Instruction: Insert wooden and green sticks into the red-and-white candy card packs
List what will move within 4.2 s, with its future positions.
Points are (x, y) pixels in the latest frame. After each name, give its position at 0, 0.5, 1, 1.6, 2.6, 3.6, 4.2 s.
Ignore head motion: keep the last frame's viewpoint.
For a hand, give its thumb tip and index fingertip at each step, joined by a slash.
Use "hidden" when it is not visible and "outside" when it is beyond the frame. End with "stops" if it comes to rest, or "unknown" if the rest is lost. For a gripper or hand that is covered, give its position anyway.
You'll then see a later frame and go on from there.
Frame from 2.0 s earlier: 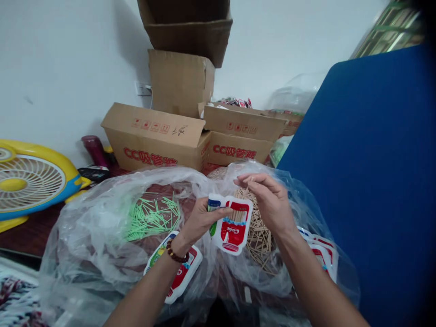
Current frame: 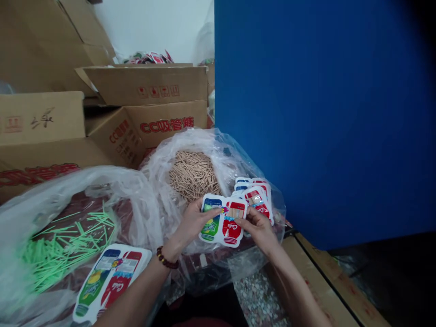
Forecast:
red-and-green candy card pack: (223, 221) (252, 212) (255, 209) (256, 215) hidden hidden hidden
stack of filled candy card packs: (253, 199) (253, 199) (253, 193) (253, 199) (256, 207) (259, 210) (257, 207)
left hand: (223, 209)/(219, 207) (241, 216)/(235, 199) (238, 204)/(243, 189) (247, 212)/(236, 185) (260, 227)/(243, 187) (256, 228)/(243, 190) (257, 218)/(246, 191)
right hand: (238, 218)/(240, 217) (256, 205)/(271, 193) (255, 203)/(265, 198) (256, 212)/(263, 201) (258, 224)/(268, 200) (258, 233)/(269, 205) (256, 224)/(262, 201)

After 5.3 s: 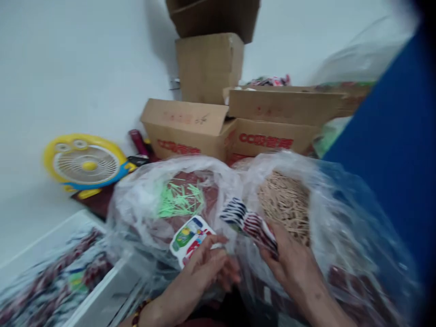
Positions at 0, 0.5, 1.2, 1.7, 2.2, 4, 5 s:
stack of filled candy card packs: (249, 226) (112, 267) (53, 293) (64, 302) outside (86, 277) hidden
left hand: (222, 246)/(225, 245) (89, 265)/(90, 252) (23, 302)/(28, 282) (37, 314)/(37, 299) outside (95, 274)/(87, 268) (188, 225)/(184, 222)
right hand: (265, 247)/(258, 226) (125, 271)/(110, 270) (66, 296)/(59, 294) (80, 305)/(74, 305) outside (147, 297)/(134, 293) (209, 239)/(209, 229)

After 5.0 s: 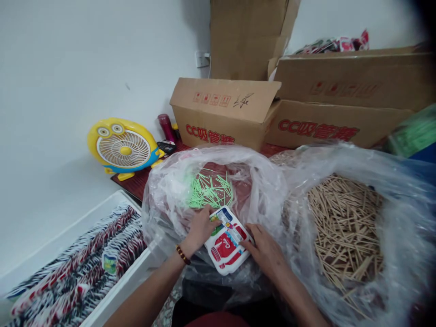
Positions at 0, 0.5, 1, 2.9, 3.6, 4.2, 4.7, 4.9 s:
red-and-green candy card pack: (225, 239) (221, 236) (220, 227) (187, 214) (193, 215) (215, 230) (217, 234) (217, 237)
left hand: (220, 221)/(216, 217) (215, 214)/(213, 216) (212, 209)/(215, 214) (173, 200)/(176, 205) (181, 204)/(183, 209) (204, 216)/(204, 225) (206, 220)/(206, 229) (205, 223)/(206, 229)
right hand: (245, 239)/(243, 228) (246, 235)/(242, 230) (237, 211)/(234, 204) (186, 183)/(189, 183) (201, 181)/(200, 183) (214, 185)/(216, 186) (217, 189)/(216, 191) (216, 192)/(215, 195)

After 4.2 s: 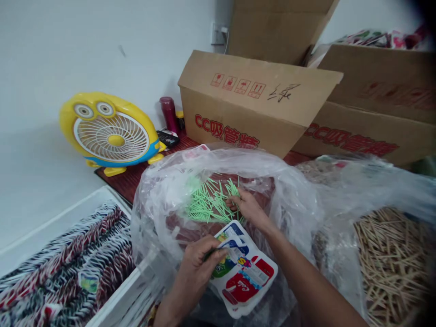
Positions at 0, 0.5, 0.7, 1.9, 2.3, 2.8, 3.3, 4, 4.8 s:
red-and-green candy card pack: (238, 268) (241, 274) (241, 277) (233, 280) (239, 277) (255, 284) (261, 282) (260, 263) (311, 283)
small bunch of green sticks: (234, 195) (237, 200) (238, 200) (233, 197) (241, 205) (269, 224) (253, 250) (252, 245) (290, 262)
left hand: (225, 249)/(224, 262) (227, 255)/(226, 265) (225, 258)/(225, 265) (219, 260)/(220, 266) (223, 259)/(223, 264) (235, 254)/(231, 269) (239, 253)/(239, 256) (247, 242)/(246, 241) (299, 275)/(296, 270)
right hand: (229, 197)/(231, 198) (236, 205)/(233, 207) (234, 208)/(231, 210) (229, 201)/(228, 205) (239, 211)/(236, 210) (275, 218)/(272, 212) (265, 239)/(254, 222) (277, 248)/(257, 225) (317, 262)/(312, 267)

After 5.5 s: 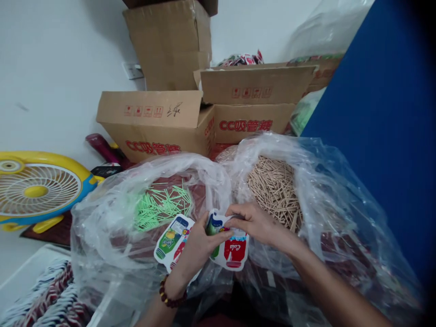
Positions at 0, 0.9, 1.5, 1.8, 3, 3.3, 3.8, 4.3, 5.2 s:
red-and-green candy card pack: (228, 241) (229, 256) (230, 267) (226, 266) (236, 271) (241, 274) (249, 275) (270, 261) (274, 242)
small bunch of wooden sticks: hidden hidden hidden hidden (292, 203) (288, 223) (303, 225) (304, 219) (293, 215)
right hand: (229, 222)/(230, 227) (270, 209)/(268, 217) (272, 171)/(271, 172) (272, 173)/(270, 173) (286, 210)/(284, 208) (285, 226)/(283, 223) (297, 222)/(295, 221) (308, 214)/(305, 211) (301, 210)/(291, 200)

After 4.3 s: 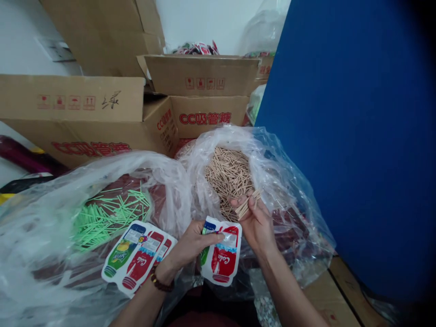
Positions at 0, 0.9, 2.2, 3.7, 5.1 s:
red-and-green candy card pack: (220, 251) (224, 231) (207, 214) (289, 213) (260, 214)
small bunch of wooden sticks: (247, 204) (240, 202) (218, 204) (301, 205) hidden
left hand: (225, 237)/(226, 239) (231, 220)/(230, 219) (209, 212)/(206, 202) (223, 223)/(227, 218) (93, 232)/(100, 227)
right hand: (250, 199)/(249, 196) (245, 196)/(238, 188) (214, 211)/(212, 201) (296, 208)/(297, 204) (226, 210)/(223, 198)

